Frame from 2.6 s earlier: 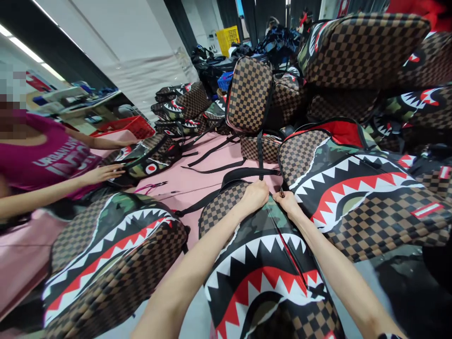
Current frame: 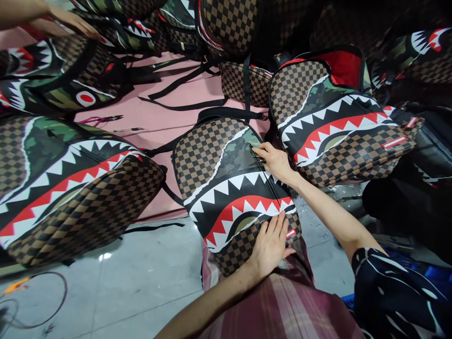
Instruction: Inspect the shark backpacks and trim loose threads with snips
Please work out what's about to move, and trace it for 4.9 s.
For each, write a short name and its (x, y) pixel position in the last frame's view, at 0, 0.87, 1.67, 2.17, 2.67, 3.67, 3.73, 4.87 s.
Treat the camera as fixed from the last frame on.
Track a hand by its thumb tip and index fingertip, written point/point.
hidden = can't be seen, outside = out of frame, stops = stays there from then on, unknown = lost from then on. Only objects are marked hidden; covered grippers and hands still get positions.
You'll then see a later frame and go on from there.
checkered shark backpack: (233, 193) (233, 194) (237, 196) (238, 196) (224, 205) (253, 250) (254, 246) (244, 232)
small dark thread snips: (261, 158) hidden (294, 192) (298, 195) (293, 194) hidden hidden (290, 273)
left hand: (294, 251)/(288, 220) (289, 246)/(285, 221) (204, 213)/(209, 211) (197, 206)/(211, 205) (143, 196)/(149, 187) (249, 214)/(256, 204) (251, 218)/(261, 204) (236, 275)/(238, 262)
right hand: (263, 158)/(252, 149) (278, 202)/(283, 178) (284, 193)/(285, 181) (289, 195)/(287, 188) (281, 194)/(277, 196) (267, 238)/(268, 226) (267, 244)/(269, 232) (273, 260)/(273, 265)

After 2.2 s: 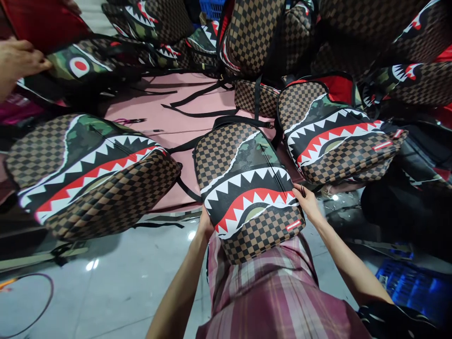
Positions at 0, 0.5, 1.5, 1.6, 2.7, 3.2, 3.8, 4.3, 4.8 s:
checkered shark backpack: (247, 191) (239, 192) (270, 218) (270, 217) (263, 205) (260, 210) (263, 205) stops
small dark thread snips: (302, 191) (298, 189) hidden hidden (301, 234) hidden hidden hidden hidden
left hand: (210, 199)/(222, 200) (182, 174)/(182, 170) (267, 188)/(273, 182) (268, 195)/(276, 185) (255, 241)/(258, 227) (241, 242)/(249, 248) (243, 267)/(257, 254) (248, 258)/(259, 247) (243, 258)/(257, 247)
right hand: (294, 190)/(292, 185) (287, 188)/(283, 192) (281, 209)/(281, 201) (281, 214)/(282, 206) (286, 226)/(287, 229) (275, 236)/(278, 241) (284, 258)/(273, 250) (284, 233)/(270, 220) (261, 215)/(258, 216)

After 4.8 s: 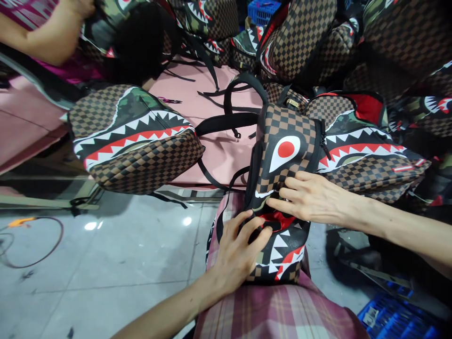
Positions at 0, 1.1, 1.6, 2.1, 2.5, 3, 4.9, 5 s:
checkered shark backpack: (281, 193) (278, 191) (276, 192) (277, 192) (278, 191) (276, 193) (270, 196) (269, 196)
left hand: (256, 236)/(270, 230) (251, 236)/(264, 231) (253, 243)/(261, 232) (252, 237)/(261, 231) (252, 238)/(264, 231) (252, 242)/(261, 234) unknown
right hand: (283, 200)/(277, 202) (282, 210)/(284, 212) (276, 216)/(281, 220) (275, 213)/(280, 218) (278, 213)/(283, 219) (274, 215)/(280, 219) (292, 226)/(282, 231) (291, 227)/(282, 232)

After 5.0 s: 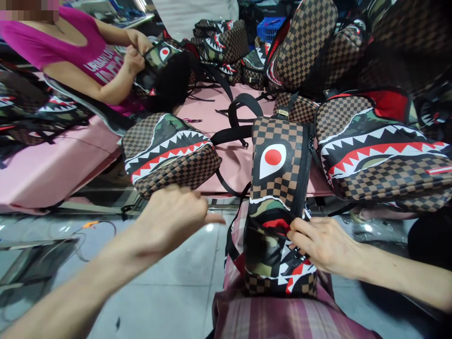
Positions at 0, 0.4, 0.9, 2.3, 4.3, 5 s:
checkered shark backpack: (278, 205) (277, 206) (283, 206) (303, 193) (291, 211) (270, 215)
small dark thread snips: (299, 255) (292, 256) hidden (351, 234) (329, 219) (331, 194)
left hand: (231, 206)/(216, 209) (271, 214)/(265, 220) (259, 216)/(264, 215) (311, 247)/(311, 245) (298, 266)/(303, 242) (235, 194)/(237, 196)
right hand: (302, 237)/(293, 242) (290, 241)/(289, 246) (301, 239)/(294, 240) (331, 241)/(343, 249) (313, 232)/(321, 231) (326, 191)/(318, 189)

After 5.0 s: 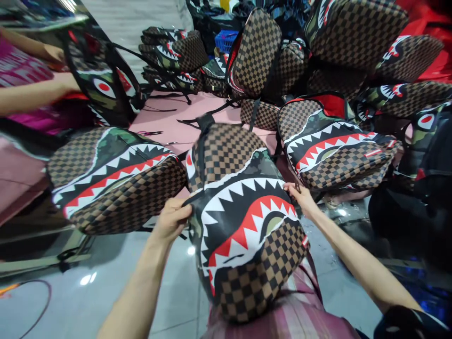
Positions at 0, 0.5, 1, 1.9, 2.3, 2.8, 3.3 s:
checkered shark backpack: (244, 218) (235, 218) (269, 211) (256, 214) (250, 211) (246, 198) (272, 187)
small dark thread snips: (297, 187) (275, 180) (257, 170) (273, 199) hidden hidden hidden
left hand: (202, 204)/(205, 207) (200, 220)/(204, 219) unknown
right hand: (292, 185)/(287, 185) (268, 177)/(266, 183) (243, 179)/(237, 185) (264, 200)/(256, 205) (273, 228)/(252, 234) (257, 254)/(242, 247) (318, 248)/(301, 242)

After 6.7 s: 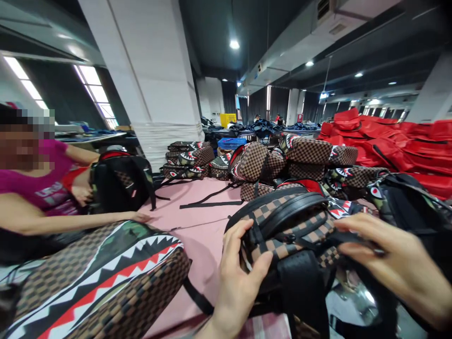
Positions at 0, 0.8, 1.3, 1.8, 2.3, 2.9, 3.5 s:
checkered shark backpack: (282, 254) (299, 252) (291, 233) (294, 219) (289, 223) (292, 225) (288, 227)
small dark thread snips: (371, 247) (339, 218) (314, 204) (317, 201) (317, 199) (319, 198) (317, 185)
left hand: (261, 247)/(250, 223) (261, 211)/(259, 200) (310, 220)/(298, 206) (300, 189)/(300, 186) (298, 188)/(295, 191) (300, 189)/(296, 193) (286, 220)/(287, 203)
right hand: (340, 249)/(336, 235) (337, 216)/(334, 219) (311, 198)/(308, 200) (309, 200)/(305, 205) (310, 198)/(304, 193) (309, 196)/(303, 194) (308, 186)/(303, 182)

